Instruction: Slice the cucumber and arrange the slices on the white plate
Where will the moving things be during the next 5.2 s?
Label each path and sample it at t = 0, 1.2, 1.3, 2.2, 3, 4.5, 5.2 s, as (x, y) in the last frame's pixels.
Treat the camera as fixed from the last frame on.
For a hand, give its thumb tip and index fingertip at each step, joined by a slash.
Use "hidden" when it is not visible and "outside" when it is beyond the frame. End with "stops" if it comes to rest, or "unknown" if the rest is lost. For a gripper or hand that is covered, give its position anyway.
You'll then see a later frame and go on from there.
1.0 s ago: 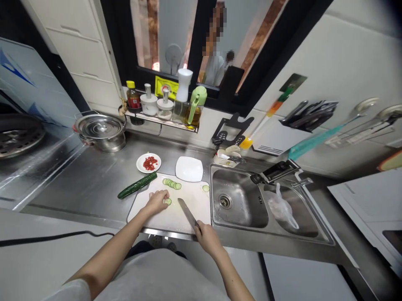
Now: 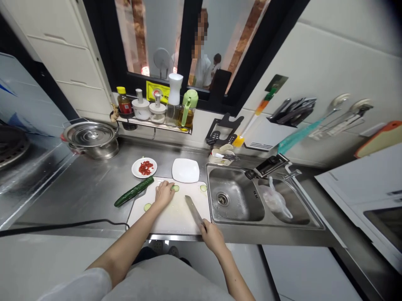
kitchen knife: (195, 213) (180, 216) (179, 216) (178, 217) (175, 214) (192, 216) (194, 217)
left hand: (174, 189)/(174, 184) (165, 199)/(165, 195) (165, 206)/(164, 198) (164, 208)/(166, 202) (164, 208)/(166, 202) (164, 206)/(163, 203) (158, 205)/(156, 203)
right hand: (202, 225)/(201, 228) (190, 226)/(190, 227) (187, 225)/(188, 226) (189, 226)/(189, 227) (185, 222)/(184, 221) (201, 227)/(201, 230) (202, 227)/(203, 230)

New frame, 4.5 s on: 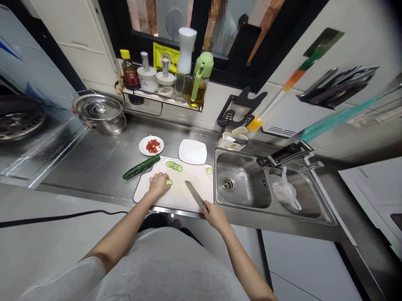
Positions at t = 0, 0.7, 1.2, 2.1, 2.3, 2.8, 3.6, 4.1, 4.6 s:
kitchen knife: (196, 196) (198, 197) (199, 196) (201, 197) (202, 197) (200, 197) (184, 199) stops
cucumber slice: (169, 182) (168, 184) (162, 184) (152, 183) (152, 183) (152, 183) hidden hidden hidden
left hand: (169, 184)/(168, 180) (164, 182)/(161, 180) (159, 181)/(160, 181) (179, 170)/(179, 165) (179, 170)/(180, 167) (172, 176)/(175, 176) (172, 186)/(173, 180) stops
right hand: (203, 206)/(204, 209) (205, 207)/(205, 209) (206, 206)/(206, 208) (208, 207)/(208, 209) (209, 208)/(209, 210) (207, 207)/(206, 209) (191, 208)/(191, 210) stops

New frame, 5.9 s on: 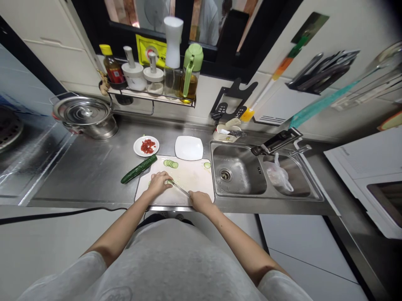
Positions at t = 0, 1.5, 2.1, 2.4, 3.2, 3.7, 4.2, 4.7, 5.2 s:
kitchen knife: (182, 190) (193, 186) (191, 188) (194, 189) (195, 191) (192, 192) (182, 196) (181, 194) (179, 191)
cucumber slice: (168, 181) hidden (153, 182) (152, 183) (151, 183) hidden hidden hidden hidden
right hand: (191, 198)/(190, 196) (200, 197)/(200, 200) (199, 197)/(199, 200) (200, 198)/(200, 201) (201, 200)/(201, 204) (198, 202)/(199, 205) (192, 205)/(192, 207) (190, 204)/(190, 205) (189, 200)/(188, 201)

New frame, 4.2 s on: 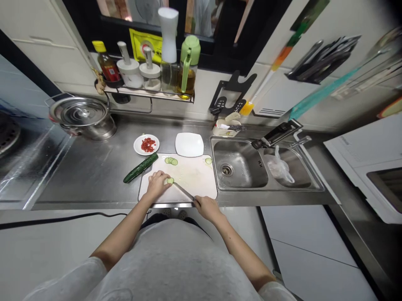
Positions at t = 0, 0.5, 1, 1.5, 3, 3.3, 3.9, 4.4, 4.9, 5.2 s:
kitchen knife: (185, 192) (185, 191) (182, 188) (181, 188) (194, 186) (193, 186) (194, 185) stops
cucumber slice: (170, 181) (171, 180) (170, 180) (170, 180) (159, 180) (156, 180) (156, 181) (154, 180) (154, 180) hidden
left hand: (171, 183)/(170, 179) (171, 183)/(171, 178) (171, 183)/(171, 179) (171, 183)/(171, 179) (156, 179)/(157, 178) (151, 179)/(152, 178) (150, 180)/(152, 179) (172, 166)/(174, 159) (176, 163)/(178, 159) (176, 161)/(177, 160)
right hand: (196, 201)/(196, 203) (194, 200)/(194, 201) (192, 196)/(191, 197) (192, 196)/(190, 196) (202, 196)/(202, 198) stops

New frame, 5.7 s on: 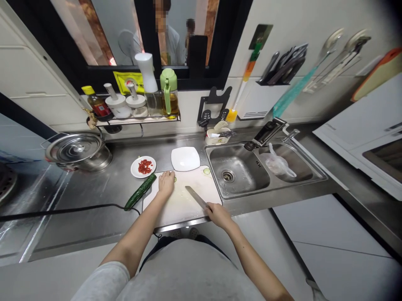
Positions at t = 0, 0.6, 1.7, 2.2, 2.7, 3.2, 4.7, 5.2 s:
kitchen knife: (197, 198) (192, 207) (186, 205) (184, 203) (184, 202) (184, 203) (196, 192) (196, 192)
cucumber slice: hidden (174, 196) (173, 196) (173, 196) (173, 196) (173, 196) (155, 203) (158, 203)
left hand: (172, 178)/(174, 177) (169, 194)/(171, 192) (169, 197)/(172, 193) (169, 196)/(171, 193) (169, 196)/(172, 193) (169, 196)/(172, 193) (150, 203)/(151, 201) (155, 199)/(156, 195)
right hand: (206, 208)/(207, 211) (204, 215)/(204, 218) (197, 213)/(197, 214) (196, 211)/(195, 212) (196, 211)/(194, 212) (196, 211)/(193, 211) (204, 202)/(205, 204) (205, 202)/(204, 204)

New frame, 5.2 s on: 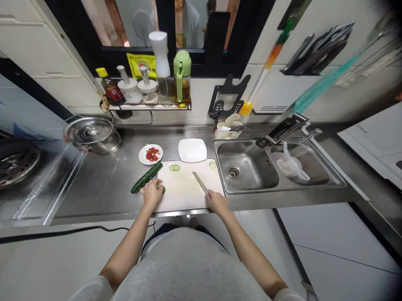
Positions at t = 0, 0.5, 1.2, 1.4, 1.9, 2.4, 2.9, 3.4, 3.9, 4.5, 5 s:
kitchen knife: (201, 184) (201, 184) (201, 183) (201, 184) (199, 189) (197, 198) (194, 195) (191, 193) (191, 193) (204, 186) (204, 185)
cucumber slice: hidden hidden (178, 169) (179, 171) (182, 186) (181, 186) (182, 187) (180, 187) (181, 186) (182, 187) (176, 188)
left hand: (161, 186)/(162, 182) (175, 170)/(175, 166) (176, 169)/(177, 168) (178, 171)/(178, 170) (176, 186)/(178, 183) (177, 187)/(179, 184) (177, 187)/(179, 184) (177, 187)/(179, 184) (177, 187)/(179, 184) (180, 186)/(179, 184) (174, 187)/(174, 186)
right hand: (208, 194)/(208, 196) (209, 195)/(208, 196) (209, 194)/(208, 196) (209, 195)/(208, 196) (209, 199)/(209, 200) (209, 206)/(209, 207) (205, 203)/(204, 204) (203, 200)/(201, 201) (202, 200)/(201, 201) (212, 195)/(213, 197) (212, 195)/(213, 197)

